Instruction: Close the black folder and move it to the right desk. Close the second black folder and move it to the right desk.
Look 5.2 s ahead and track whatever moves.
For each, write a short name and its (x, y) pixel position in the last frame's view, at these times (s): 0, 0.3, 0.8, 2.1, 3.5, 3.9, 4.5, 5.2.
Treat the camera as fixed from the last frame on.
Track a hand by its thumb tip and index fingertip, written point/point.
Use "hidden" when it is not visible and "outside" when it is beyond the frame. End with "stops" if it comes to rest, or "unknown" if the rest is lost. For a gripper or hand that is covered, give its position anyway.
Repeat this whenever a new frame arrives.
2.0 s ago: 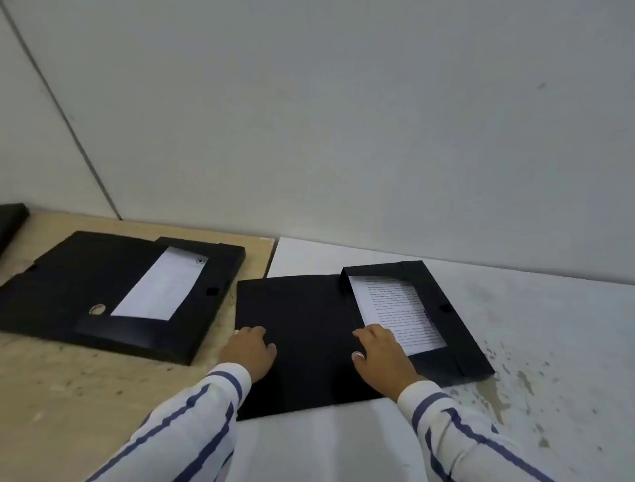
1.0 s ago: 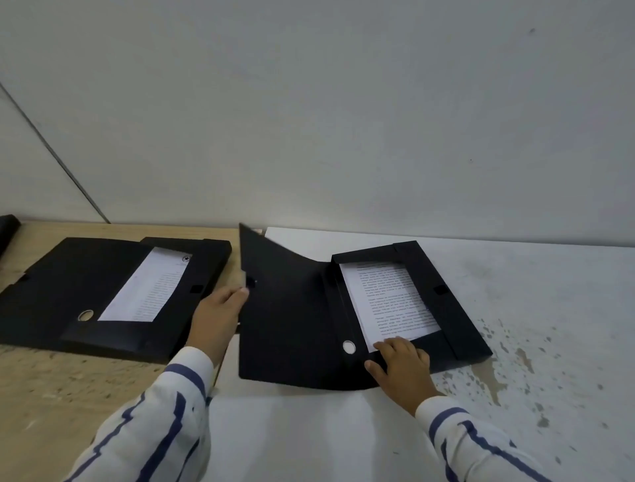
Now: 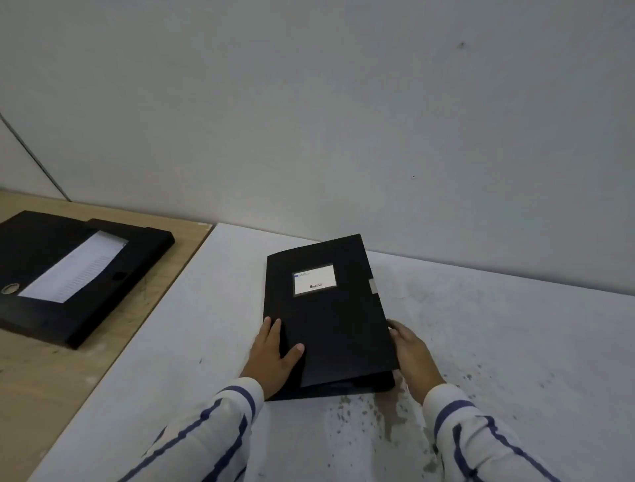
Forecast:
black box folder: (325, 316) (323, 320) (320, 321) (439, 311) (360, 277) stops
left hand: (301, 343)/(278, 317) (303, 350)/(279, 320) (302, 351)/(279, 320) (419, 325)/(396, 300) (142, 333)/(136, 301) (15, 335)/(12, 308) outside outside
right hand: (387, 325)/(378, 319) (373, 335)/(378, 312) (361, 341)/(376, 323) (483, 346)/(502, 336) (164, 329)/(181, 300) (25, 329)/(43, 300) outside/(10, 292) outside

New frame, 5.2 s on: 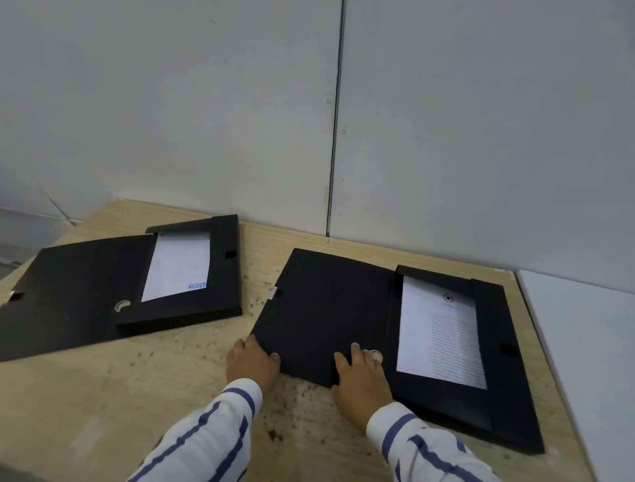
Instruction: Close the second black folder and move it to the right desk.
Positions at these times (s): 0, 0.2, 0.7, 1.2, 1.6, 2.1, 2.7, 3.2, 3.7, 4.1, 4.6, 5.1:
black box folder: (402, 333) (401, 332) (404, 329) (433, 332) (448, 332) (465, 342) (453, 344) (475, 339) (631, 361) outside outside outside
left hand: (273, 351)/(253, 337) (269, 339)/(251, 334) (257, 290)/(264, 302) (350, 259)/(359, 272) (436, 302)/(424, 297) (443, 345)/(412, 316) (423, 353)/(392, 335) (445, 352)/(414, 334) (606, 376)/(560, 355) outside outside outside
right hand: (335, 380)/(337, 348) (332, 381)/(336, 348) (330, 372)/(338, 341) (407, 370)/(420, 344) (482, 386)/(489, 361) (545, 357)/(519, 353) (505, 393)/(519, 366) (536, 392)/(547, 364) outside outside outside outside

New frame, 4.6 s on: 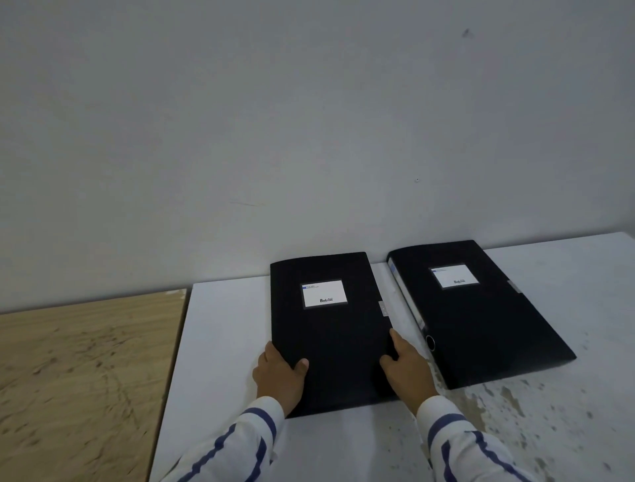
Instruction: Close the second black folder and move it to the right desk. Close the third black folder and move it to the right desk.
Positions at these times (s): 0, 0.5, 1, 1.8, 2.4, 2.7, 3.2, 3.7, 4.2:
left hand: (305, 357)/(275, 345) (306, 356)/(274, 345) (267, 374)/(237, 351) outside outside outside outside outside outside
right hand: (384, 355)/(392, 328) (380, 352)/(391, 326) (308, 374)/(313, 344) outside outside outside outside outside outside

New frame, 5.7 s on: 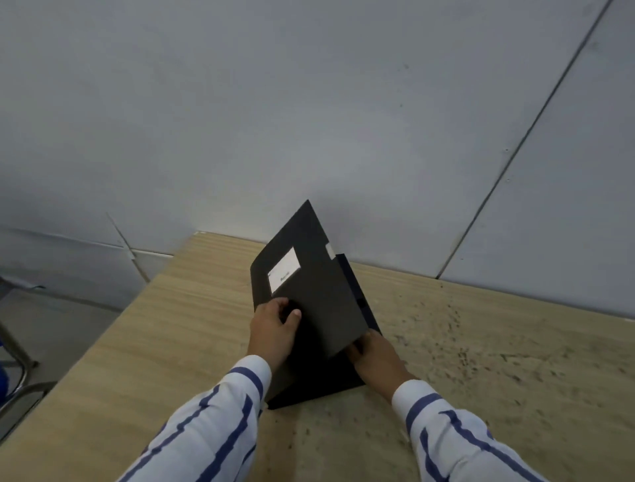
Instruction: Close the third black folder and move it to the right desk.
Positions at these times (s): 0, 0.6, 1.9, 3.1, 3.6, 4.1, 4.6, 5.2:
black box folder: (313, 313) (316, 322) (323, 329) (624, 400) outside outside outside outside
left hand: (297, 312)/(288, 303) (308, 339)/(287, 318) (303, 352)/(277, 345) outside/(596, 399) outside outside outside outside
right hand: (344, 341)/(343, 342) (364, 334)/(370, 313) (367, 361)/(378, 335) outside outside outside outside outside

